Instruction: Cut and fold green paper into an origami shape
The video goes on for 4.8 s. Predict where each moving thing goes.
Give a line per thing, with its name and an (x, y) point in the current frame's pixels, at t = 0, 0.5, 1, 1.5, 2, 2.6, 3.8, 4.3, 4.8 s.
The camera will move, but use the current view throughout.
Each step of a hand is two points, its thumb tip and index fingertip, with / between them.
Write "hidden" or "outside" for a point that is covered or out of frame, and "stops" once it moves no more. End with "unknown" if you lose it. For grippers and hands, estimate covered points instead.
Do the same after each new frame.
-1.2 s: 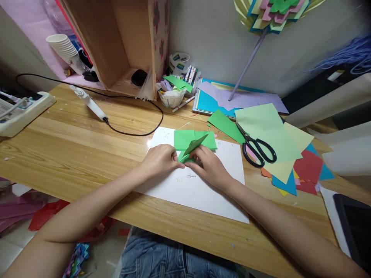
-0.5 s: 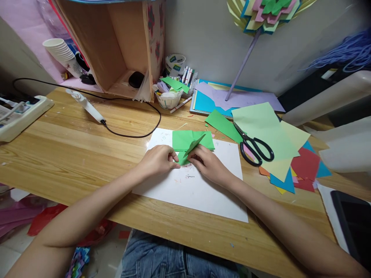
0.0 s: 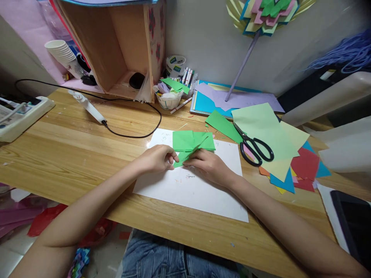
folded green origami paper: (192, 145) (191, 145) (191, 146) (192, 142) (189, 143) (183, 150) (175, 147) stops
left hand: (173, 168)/(176, 163) (174, 166)/(175, 163) (173, 165)/(177, 161) (187, 160)/(185, 158) (179, 153)/(177, 156) (179, 148)/(176, 148) (186, 165)/(180, 169) stops
right hand: (191, 165)/(184, 165) (190, 169)/(186, 170) (195, 166)/(190, 166) (199, 162)/(194, 167) (209, 152)/(199, 154) (205, 166)/(200, 152) (199, 163)/(200, 165) (195, 162)/(199, 162) (195, 161)/(200, 161)

